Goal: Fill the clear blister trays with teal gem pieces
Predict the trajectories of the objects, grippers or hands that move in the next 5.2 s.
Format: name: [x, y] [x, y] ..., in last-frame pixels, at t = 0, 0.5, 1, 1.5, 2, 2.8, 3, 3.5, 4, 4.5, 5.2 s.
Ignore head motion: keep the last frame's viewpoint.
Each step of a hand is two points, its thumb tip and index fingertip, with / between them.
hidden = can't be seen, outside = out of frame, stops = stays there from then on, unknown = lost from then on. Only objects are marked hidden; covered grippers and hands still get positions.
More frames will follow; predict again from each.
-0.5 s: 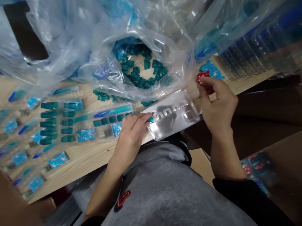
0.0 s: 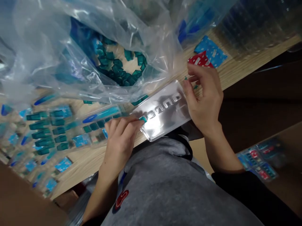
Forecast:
teal gem piece: hidden hidden hidden hidden hidden [154, 136] [154, 128] [152, 113] hidden hidden hidden
handful of teal gem pieces: hidden hidden hidden [107, 82] [122, 137] [166, 149] [165, 143] [178, 129] [177, 121] [172, 121] [176, 128]
left hand: [140, 125]/[146, 121] [136, 125]/[142, 119] [122, 134]/[126, 128] [81, 132]/[79, 121] [110, 129]/[96, 115] [155, 142]/[151, 134] [155, 130]/[151, 126] [151, 117]/[155, 110] [155, 123]/[160, 117] [158, 130]/[159, 116] [150, 132]/[154, 121]
right hand: [184, 80]/[180, 68] [100, 55]/[97, 81] [128, 77]/[118, 74] [89, 70]/[82, 62] [111, 129]/[89, 117] [156, 138]/[158, 135] [153, 131]/[159, 129] [175, 114]/[171, 115] [178, 112]/[176, 105] [172, 115]/[173, 107] [151, 133]/[158, 127]

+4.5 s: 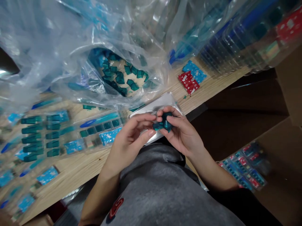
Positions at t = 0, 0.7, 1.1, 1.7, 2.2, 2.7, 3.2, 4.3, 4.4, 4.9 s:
teal gem piece: hidden [150, 128] [147, 117] [155, 116] stops
teal gem piece: hidden hidden hidden hidden [162, 125] [160, 130] [164, 113] [163, 110] stops
handful of teal gem pieces: [165, 122] [167, 127] [185, 120] [181, 116] [182, 121] [177, 126] [197, 117] [173, 123] [174, 124] [187, 128]
left hand: [153, 130]/[154, 118] [147, 131]/[150, 121] [147, 121]/[149, 111] [160, 119]/[158, 111] [160, 129]/[161, 123] [159, 133]/[161, 124] [165, 115]/[170, 109] [139, 135]/[145, 122] [158, 134]/[164, 124] [166, 133]/[168, 129]
right hand: [164, 118]/[166, 111] [148, 131]/[154, 127] [171, 114]/[169, 113] [175, 120]/[172, 106] [166, 122]/[166, 116] [158, 125]/[160, 125] [182, 111]/[179, 110] [167, 123]/[164, 118] [165, 124]/[165, 121] [168, 130]/[166, 124]

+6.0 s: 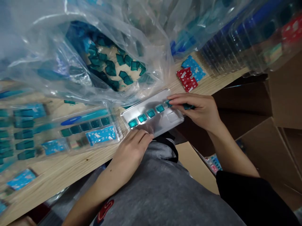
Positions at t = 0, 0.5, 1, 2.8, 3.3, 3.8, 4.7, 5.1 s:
clear blister tray: [152, 116] [152, 116] [155, 117] [99, 164] [64, 174] [70, 177] outside outside
teal gem piece: [133, 123] [133, 123] [131, 124] [56, 175] outside [32, 159] outside outside
teal gem piece: [142, 118] [142, 118] [141, 119] [82, 163] [37, 161] [55, 164] outside outside
teal gem piece: [151, 113] [151, 113] [151, 113] [102, 155] [67, 169] [74, 170] outside outside
teal gem piece: [160, 109] [160, 109] [160, 107] [124, 146] [97, 178] [96, 178] [1, 142] outside
teal gem piece: [168, 104] [168, 104] [170, 102] [145, 137] [130, 180] [124, 187] [7, 134] outside
handful of teal gem pieces: [189, 107] hidden hidden hidden hidden hidden [77, 161] [77, 162]
left hand: [151, 140]/[153, 138] [151, 138]/[153, 138] [147, 143]/[152, 144] [103, 195]/[114, 201] unknown
right hand: [173, 105]/[166, 104] [176, 107]/[166, 109] [180, 94]/[175, 96] [153, 140]/[139, 132] [111, 193]/[80, 206] [112, 189]/[78, 194] [68, 141]/[65, 141] [76, 124]/[56, 136]

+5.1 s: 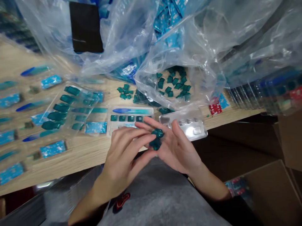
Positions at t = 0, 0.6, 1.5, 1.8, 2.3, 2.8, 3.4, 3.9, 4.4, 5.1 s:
handful of teal gem pieces: [157, 139] [172, 132] [188, 124] [186, 125] [183, 126] [188, 133] [189, 140] hidden hidden hidden
teal gem piece: hidden hidden [187, 123] [170, 127] stops
handful of teal gem pieces: hidden hidden hidden hidden hidden hidden hidden hidden [184, 88] [206, 143]
left hand: [150, 148]/[153, 137] [163, 136]/[165, 136] [123, 96]/[117, 88] [122, 97]/[118, 99] [128, 106]/[127, 104] [174, 137]/[183, 129] [185, 137]/[182, 136] [174, 95]/[180, 94] [180, 91]/[186, 90] [213, 140]/[217, 135]
right hand: [171, 115]/[142, 119] [160, 136]/[152, 115] [185, 129]/[185, 121] [173, 130]/[167, 127] [171, 127]/[167, 121] [185, 139]/[188, 129] [189, 144]/[187, 136] [175, 127]/[171, 123] [191, 124]/[183, 122] [209, 139]/[199, 127]

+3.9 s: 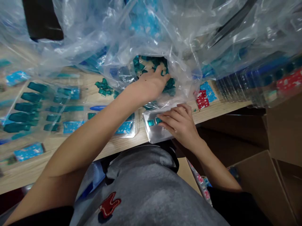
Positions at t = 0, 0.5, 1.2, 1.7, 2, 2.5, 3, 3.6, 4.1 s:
handful of teal gem pieces: hidden [166, 79] [174, 142] [148, 134] [136, 130] [156, 143] [155, 140] [154, 139] [154, 137]
teal gem piece: hidden hidden hidden hidden hidden hidden [180, 119] [180, 120] [174, 120]
left hand: [158, 88]/[165, 86] [161, 84]/[168, 81] [180, 138]/[189, 132] unknown
right hand: [158, 123]/[154, 119] [174, 119]/[165, 117] [179, 137]/[167, 124] [166, 122]/[165, 114] [169, 122]/[163, 119] [167, 144]/[157, 141] [184, 120]/[175, 112] [184, 119]/[177, 113] [173, 121]/[171, 113]

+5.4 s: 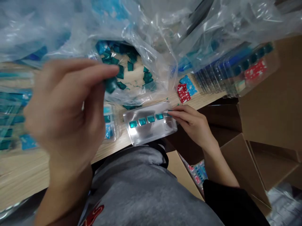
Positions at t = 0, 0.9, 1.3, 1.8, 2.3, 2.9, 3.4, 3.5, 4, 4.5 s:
clear blister tray: [150, 123] [150, 121] [152, 125] [154, 126] outside outside outside stops
teal gem piece: [134, 124] [133, 123] [129, 122] [130, 123] outside outside outside stops
teal gem piece: [143, 122] [142, 120] [139, 120] [140, 121] outside outside outside stops
teal gem piece: [151, 119] [150, 117] [149, 118] [151, 119] outside outside outside stops
teal gem piece: [160, 116] [159, 115] [160, 115] [162, 117] outside outside outside stops
teal gem piece: [168, 114] [167, 113] [169, 113] [174, 117] [18, 94] outside outside stops
handful of teal gem pieces: hidden hidden hidden hidden hidden [126, 77] [125, 100] [130, 111] [153, 126] [159, 120]
teal gem piece: hidden hidden hidden hidden hidden hidden hidden hidden [122, 132] [129, 122]
right hand: [173, 116]/[166, 114] [171, 117]/[167, 107] [180, 118]/[173, 109] [169, 120]/[163, 111] [156, 98]/[131, 77] [129, 76]/[119, 75] [124, 109]/[116, 96] [130, 116]/[118, 105] [149, 131]/[145, 124] [155, 125]/[154, 118]

